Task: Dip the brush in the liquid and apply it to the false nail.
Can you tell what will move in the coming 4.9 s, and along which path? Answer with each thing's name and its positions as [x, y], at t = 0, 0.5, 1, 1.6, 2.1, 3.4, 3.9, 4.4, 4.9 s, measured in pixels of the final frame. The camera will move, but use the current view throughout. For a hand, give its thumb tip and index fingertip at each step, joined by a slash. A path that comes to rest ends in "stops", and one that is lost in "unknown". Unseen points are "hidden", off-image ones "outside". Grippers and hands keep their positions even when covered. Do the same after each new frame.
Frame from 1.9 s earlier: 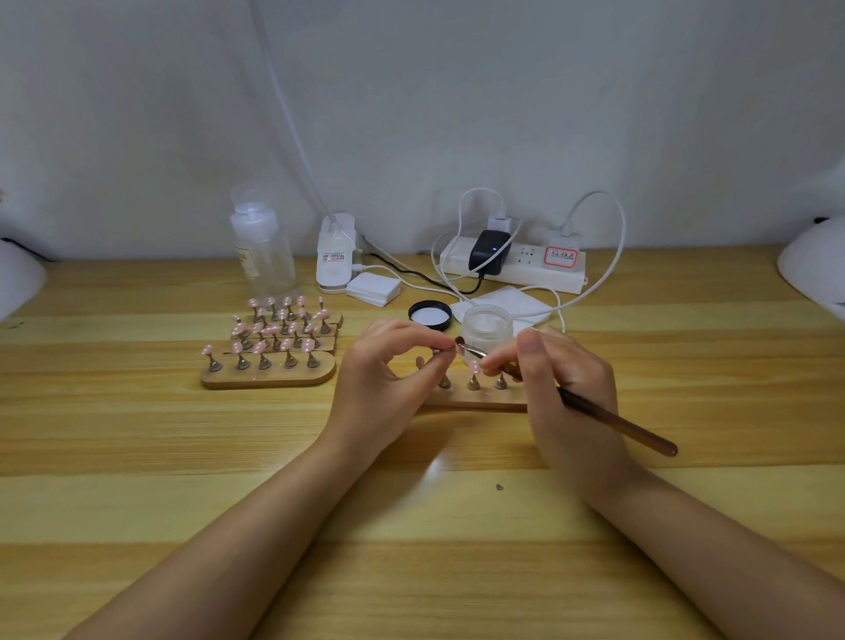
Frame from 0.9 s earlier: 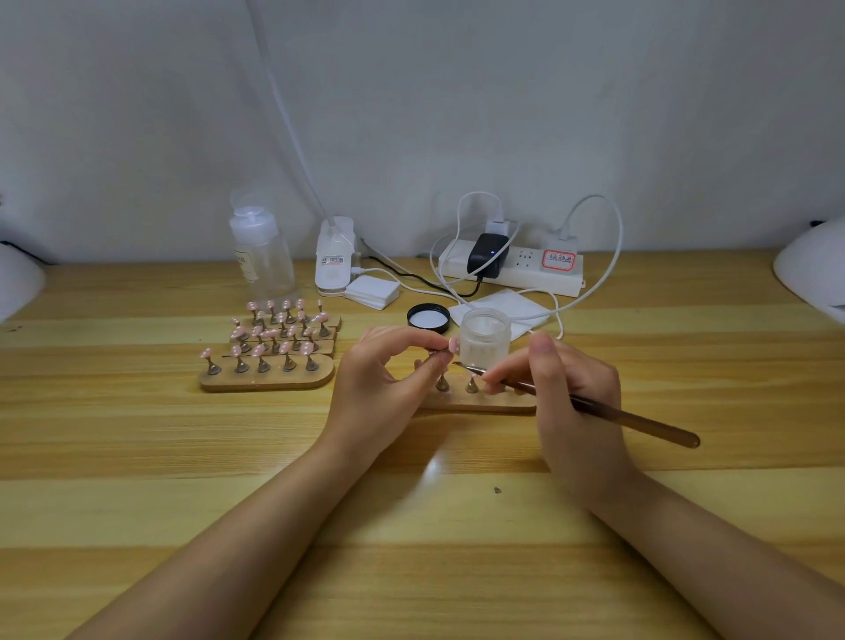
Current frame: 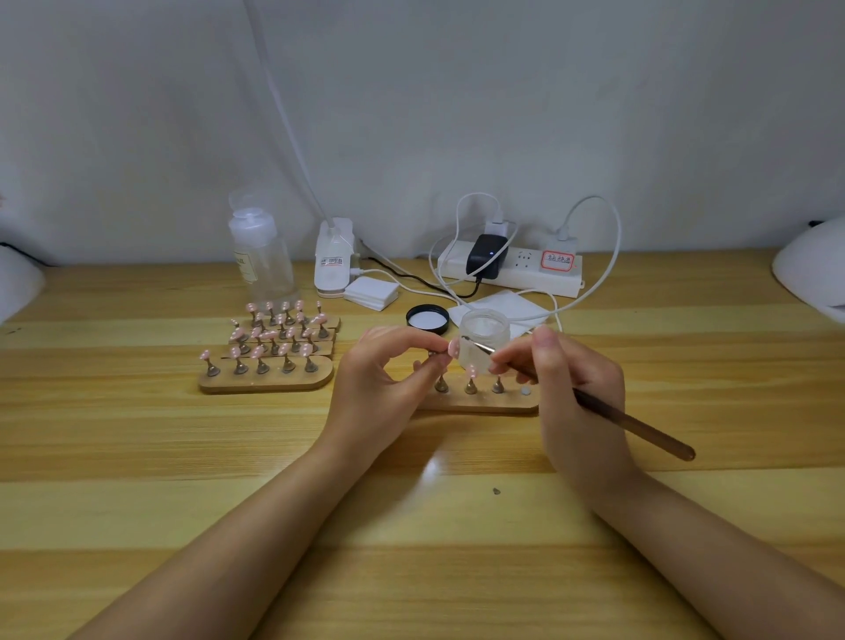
brown-handled nail brush: [580, 397] [569, 407] [555, 397] [567, 400] [573, 403] [571, 397] [567, 393] [577, 388] [591, 387]
right hand: [540, 328]/[489, 363] [520, 333]/[479, 377] [513, 331]/[472, 362] [531, 330]/[482, 362] [533, 332]/[485, 375] [533, 325]/[481, 363] [530, 323]/[478, 359] [538, 320]/[491, 362] [561, 324]/[499, 354]

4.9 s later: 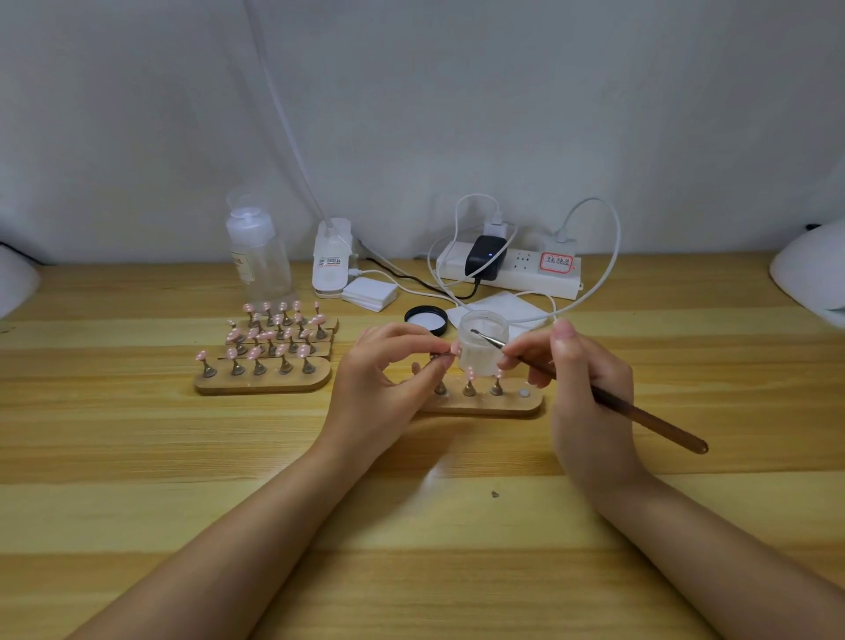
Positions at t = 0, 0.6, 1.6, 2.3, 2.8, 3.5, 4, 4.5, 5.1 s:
brown-handled nail brush: [591, 391] [561, 396] [575, 389] [557, 390] [559, 396] [586, 395] [583, 395] [578, 391] [576, 391]
right hand: [561, 326]/[499, 356] [521, 329]/[475, 356] [541, 322]/[486, 355] [515, 322]/[471, 358] [515, 325]/[474, 364] [546, 326]/[490, 370] [545, 328]/[488, 373] [537, 324]/[484, 365] [530, 320]/[481, 368]

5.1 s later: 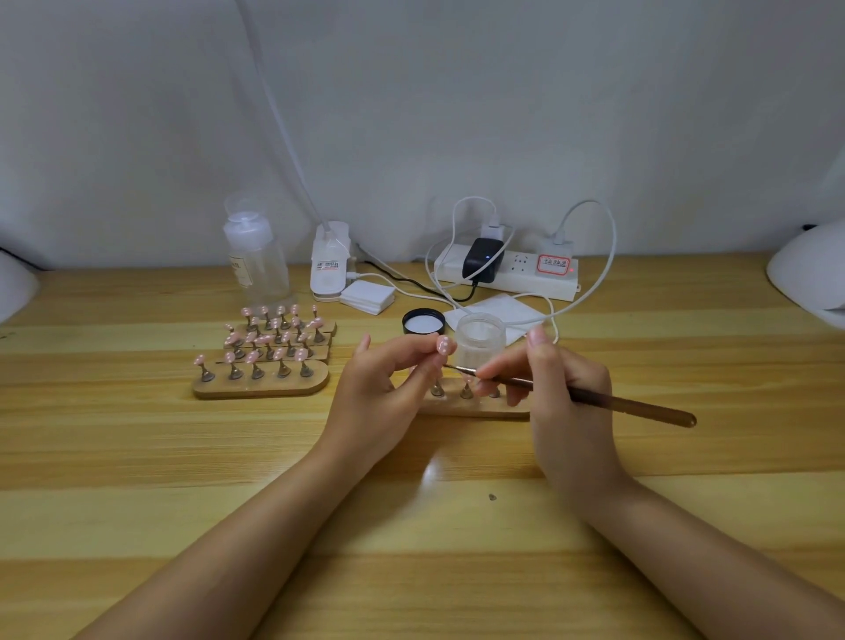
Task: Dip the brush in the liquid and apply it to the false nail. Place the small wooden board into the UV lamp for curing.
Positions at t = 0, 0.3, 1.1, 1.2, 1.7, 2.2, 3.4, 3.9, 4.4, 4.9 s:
brown-handled nail brush: [572, 393] [571, 386] [533, 387] [532, 387] [603, 366] [589, 385] [522, 419] stops
oval wooden nail holder board: [463, 405] [463, 405] [463, 405] [463, 405] [463, 405] [469, 402] [471, 374] [616, 328] [786, 264] outside
pink false nail on metal stand: [444, 346] [445, 346] [460, 358] [463, 362] [534, 350] [525, 381] [530, 350] [685, 308] outside outside
left hand: [447, 349]/[459, 339] [450, 349]/[462, 342] [467, 368]/[478, 347] [463, 372]/[479, 348] [448, 398]/[439, 313] [446, 413]/[439, 333] [451, 398]/[428, 329] [586, 353]/[557, 266] [758, 270]/[740, 256] outside
right hand: [526, 323]/[477, 371] [539, 320]/[481, 354] [445, 381]/[472, 345] [450, 378]/[475, 350] [520, 360]/[543, 343] [513, 393]/[526, 369] [561, 350]/[537, 352] [681, 317]/[660, 325] outside/[841, 281] outside

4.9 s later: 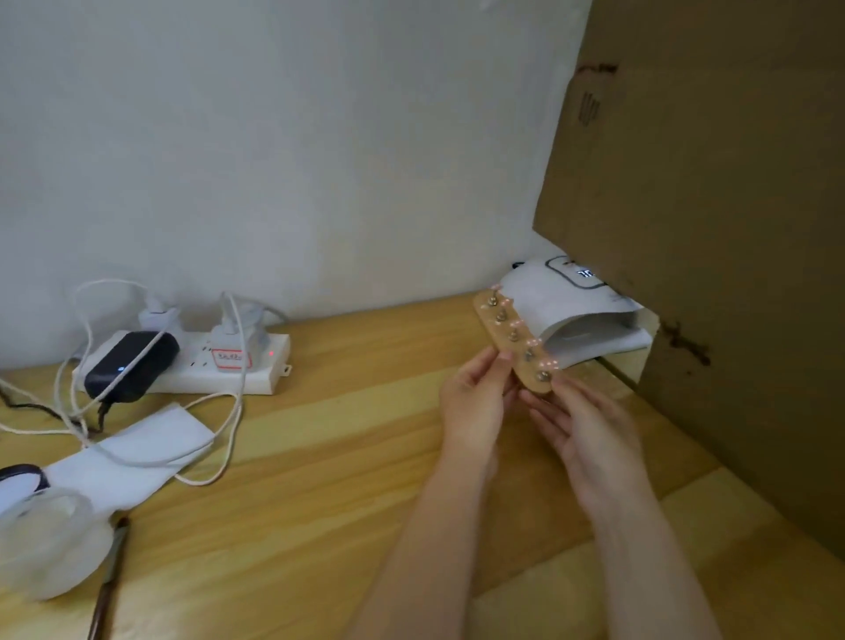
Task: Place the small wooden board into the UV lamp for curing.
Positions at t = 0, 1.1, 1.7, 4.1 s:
oval wooden nail holder board: [515, 342] [599, 351] [588, 339] [503, 443]
pink false nail on metal stand: [547, 371] [606, 349] hidden hidden
left hand: [512, 354]/[522, 342] [500, 365]/[513, 354] [496, 363]/[506, 356] [213, 400]/[241, 425]
right hand: [544, 375]/[538, 369] [609, 367]/[602, 359] [601, 335]/[608, 326] [316, 299]/[318, 350]

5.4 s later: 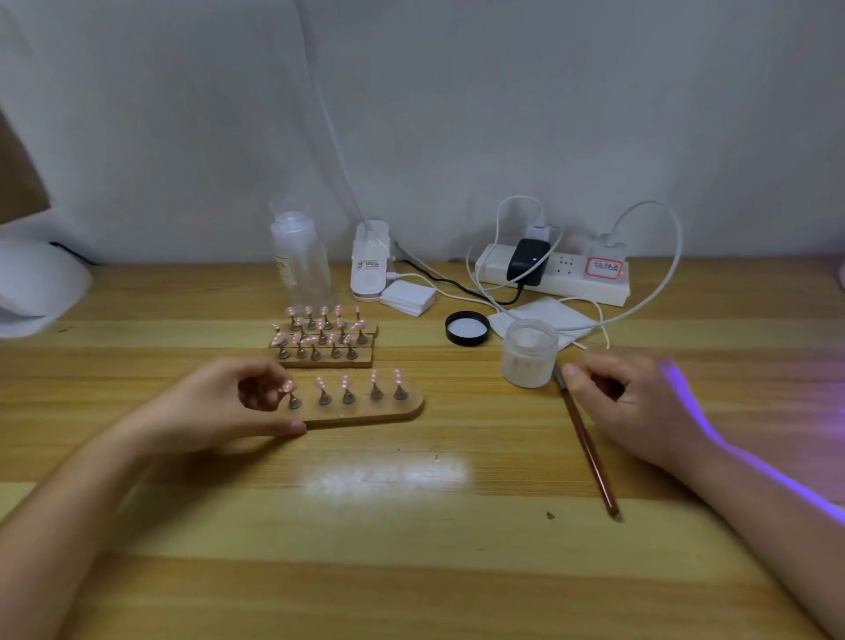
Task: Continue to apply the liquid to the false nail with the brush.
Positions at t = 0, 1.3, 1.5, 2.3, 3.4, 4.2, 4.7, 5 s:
brown-handled nail brush: [584, 438] [694, 425] [678, 358] [669, 260] [621, 284] [672, 286] [645, 410] [644, 418]
oval wooden nail holder board: [350, 408] [552, 411] [553, 410] [551, 407] [545, 410] stops
pink false nail on metal stand: [291, 393] [498, 396] [500, 393] [495, 386] [496, 381] [498, 382] [499, 388] [500, 375]
left hand: [306, 433]/[298, 400] [520, 428]/[492, 392] [528, 425]/[509, 387] [515, 416]/[511, 378] [501, 398]/[512, 382] [501, 399]/[511, 387] [502, 396]/[509, 386] [502, 388]/[510, 373]
right hand: [558, 365]/[593, 403] [658, 404]/[690, 410] [648, 352]/[666, 364] [641, 211]/[581, 278] [568, 264]/[595, 293] [623, 246]/[608, 268] [577, 353]/[549, 382] [599, 348]/[537, 372]

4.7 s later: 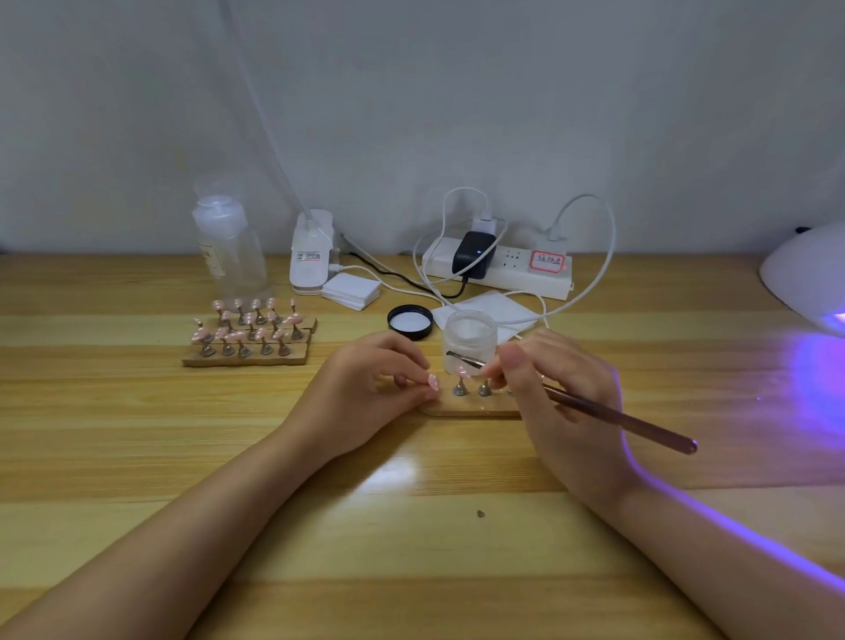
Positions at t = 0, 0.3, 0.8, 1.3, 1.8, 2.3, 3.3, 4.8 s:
brown-handled nail brush: [573, 401] [570, 409] [557, 407] [550, 409] stops
left hand: [437, 391]/[443, 380] [437, 382]/[443, 366] [436, 378]/[446, 361] stops
right hand: [506, 344]/[480, 375] [524, 338]/[468, 365] [514, 343]/[461, 370] [505, 343]/[457, 373] [508, 346]/[459, 379] [509, 342]/[455, 367] stops

